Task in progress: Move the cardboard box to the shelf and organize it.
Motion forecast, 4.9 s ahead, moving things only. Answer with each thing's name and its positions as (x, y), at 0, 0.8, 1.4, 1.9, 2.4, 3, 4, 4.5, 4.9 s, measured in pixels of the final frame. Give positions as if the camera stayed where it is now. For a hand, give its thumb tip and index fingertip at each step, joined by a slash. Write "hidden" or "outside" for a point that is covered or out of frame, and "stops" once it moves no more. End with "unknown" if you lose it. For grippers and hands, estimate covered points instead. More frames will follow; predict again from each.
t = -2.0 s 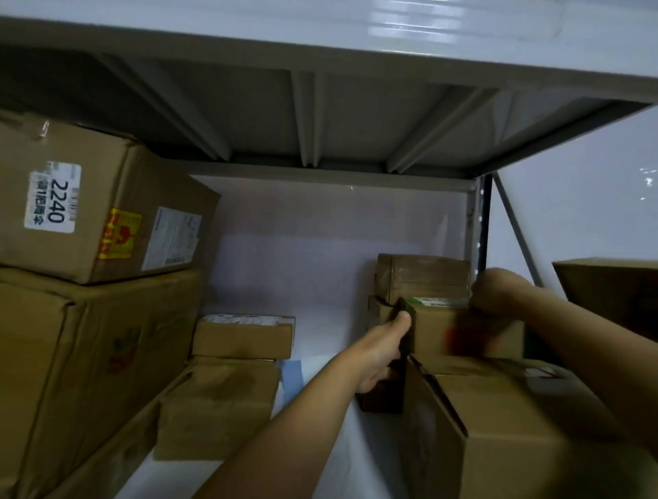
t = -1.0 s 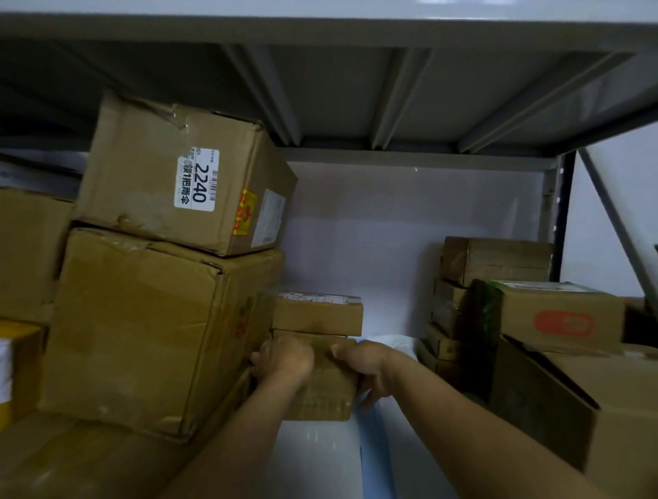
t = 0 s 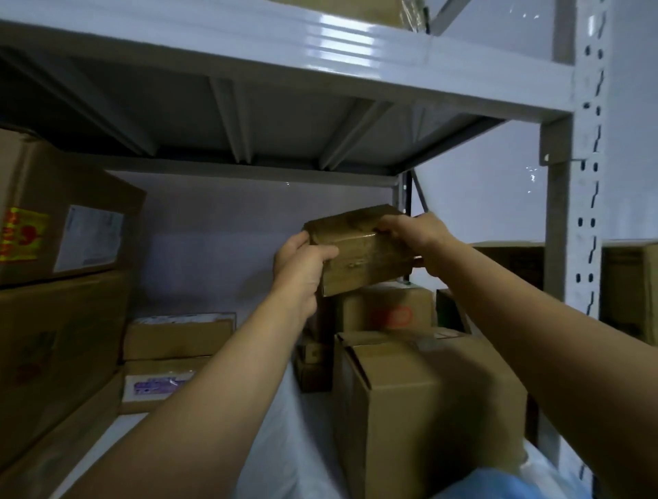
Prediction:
small taped brown box: (360, 250) (368, 266) (368, 266) (368, 266) (368, 266) (368, 266) hidden hidden hidden
flat box with white shipping label: (179, 336) (179, 336) (179, 336) (170, 334) (181, 338) (179, 334) (415, 230) (400, 245) (408, 226)
small box with purple-printed white tape: (162, 386) (162, 386) (162, 386) (162, 376) (180, 379) (161, 404) (413, 310) (418, 315) (416, 310)
left hand: (335, 249)/(328, 230) (286, 283)/(276, 265) unknown
right hand: (373, 220)/(387, 229) (352, 204)/(368, 195) (223, 311)/(238, 325) (210, 317)/(214, 333) (213, 327)/(218, 343) (226, 309)/(227, 330) (478, 205)/(475, 240) (463, 206)/(472, 228) (461, 211)/(465, 221)

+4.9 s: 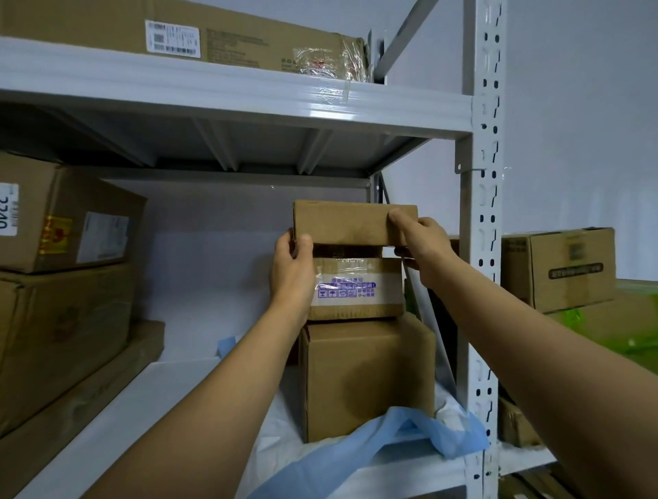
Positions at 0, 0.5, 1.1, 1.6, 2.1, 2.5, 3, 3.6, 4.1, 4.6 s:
flat box with white shipping label: (355, 223) (356, 236) (356, 238) (349, 237) (355, 237) stops
cardboard box with 2240 sticker: (57, 216) (57, 216) (57, 216) (57, 216) (57, 216) (1, 208) (26, 205) (64, 184) (82, 261) outside
left hand: (307, 232)/(303, 228) (326, 268)/(313, 257) (327, 266)/(304, 252) (284, 268)/(284, 270) (56, 263)/(46, 275) outside outside outside outside outside
right hand: (391, 211)/(403, 218) (396, 241)/(392, 251) (394, 244)/(394, 254) (397, 224)/(400, 218) (190, 244)/(175, 248) (50, 224)/(87, 236) (21, 209)/outside (107, 188)/(65, 205) (200, 236)/(130, 272) outside

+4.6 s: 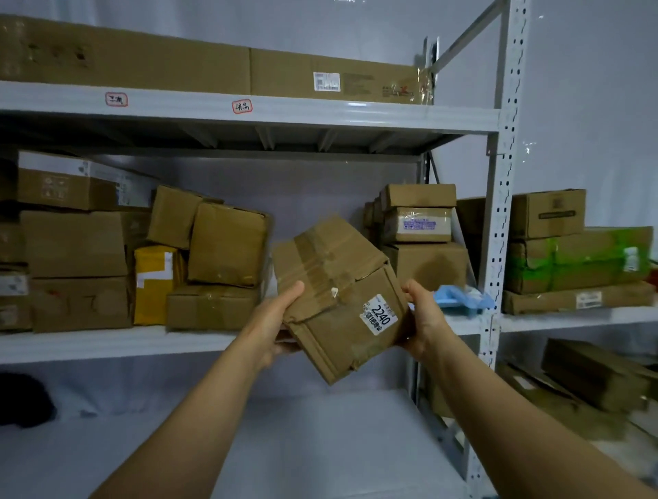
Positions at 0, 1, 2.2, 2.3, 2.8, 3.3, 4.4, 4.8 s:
cardboard box with 2240 sticker: (341, 298) (366, 443) (417, 418) (419, 419) (420, 412) (432, 420) stops
plain brown oblong box: (177, 217) (177, 217) (177, 217) (177, 217) (177, 217) (177, 217) (183, 205) (190, 210)
yellowish taped box with handwritten label: (228, 245) (228, 245) (228, 245) (228, 245) (228, 245) (228, 245) (228, 245) (245, 252)
left hand: (308, 285)/(314, 302) (338, 409)/(340, 429) (405, 434)/(402, 442) (409, 438)/(407, 441) (401, 431)/(400, 436) (337, 383)/(347, 396) (184, 219)/(164, 183) (204, 223)/(161, 175)
right hand: (390, 290)/(384, 298) (402, 398)/(382, 433) (431, 431)/(428, 436) (432, 436)/(433, 440) (431, 430)/(433, 440) (365, 382)/(364, 397) (269, 209)/(274, 227) (252, 202)/(273, 204)

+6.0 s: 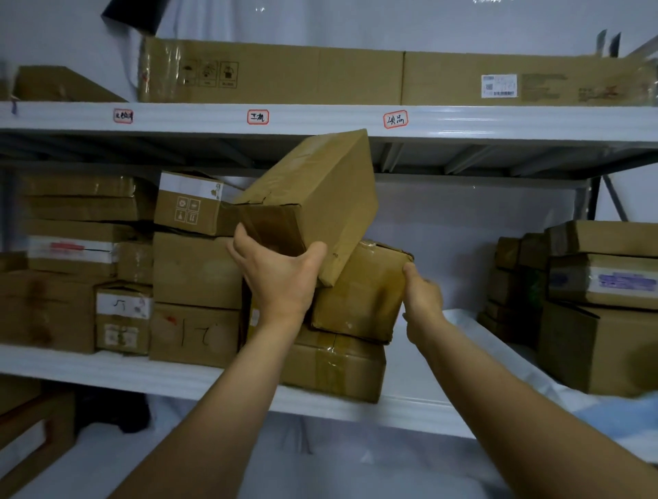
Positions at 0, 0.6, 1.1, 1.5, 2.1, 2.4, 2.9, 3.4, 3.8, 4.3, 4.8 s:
plain brown oblong box: (308, 206) (482, 340) outside outside outside outside outside outside stops
yellowish taped box with handwritten label: (362, 291) (330, 269) (330, 269) (330, 269) (330, 269) (330, 269) (330, 269) (330, 269) (330, 269) (345, 292) (362, 286)
left hand: (321, 244)/(245, 219) (486, 396)/(381, 327) outside outside outside outside outside (460, 476)/outside (323, 364)/(337, 386) (324, 251)/(312, 260) (333, 245)/(325, 255)
right hand: (409, 261)/(405, 278) (495, 379)/(468, 376) outside outside outside outside outside outside (423, 392)/(407, 401) (421, 268)/(404, 284) (451, 269)/(414, 274)

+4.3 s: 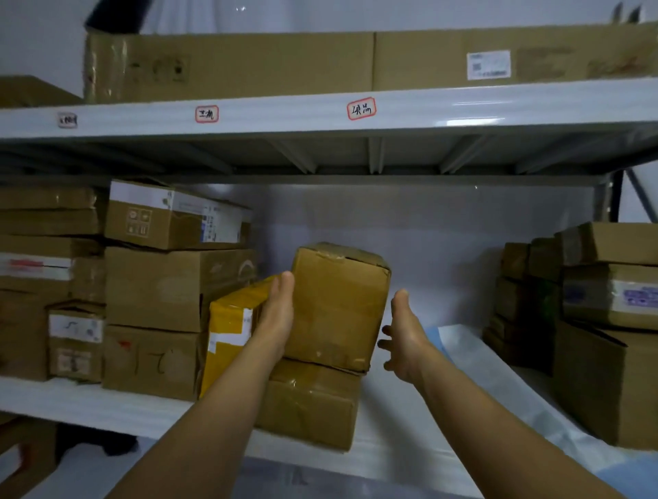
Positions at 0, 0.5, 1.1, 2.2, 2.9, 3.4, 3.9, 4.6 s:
yellowish taped box with handwritten label: (337, 307) (354, 300) (403, 320) outside outside outside outside outside
left hand: (288, 267)/(281, 276) (280, 262)/(290, 271) (292, 362)/(296, 322) outside outside outside outside outside
right hand: (402, 286)/(387, 303) (434, 288)/(392, 293) (570, 388)/(472, 347) outside outside outside outside outside

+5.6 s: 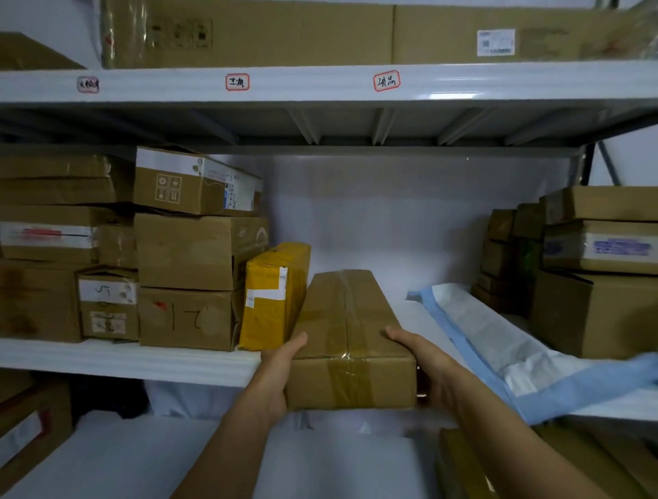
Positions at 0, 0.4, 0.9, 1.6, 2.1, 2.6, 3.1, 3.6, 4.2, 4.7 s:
long flat taped cardboard box: (350, 337) (358, 351) (365, 479) outside outside (434, 496) (446, 493) (444, 489) (445, 483) (444, 482)
left hand: (312, 329)/(303, 338) (313, 386)/(314, 385) outside outside outside (430, 496)/outside (448, 494)/(436, 481) outside/(443, 493) (446, 488)/(436, 489) (416, 474)/(420, 480)
right hand: (381, 329)/(386, 354) (391, 383)/(392, 394) outside outside outside (426, 476)/(457, 475) outside/(459, 480) (466, 498)/(465, 491) outside/(467, 493) (439, 480)/(433, 478)

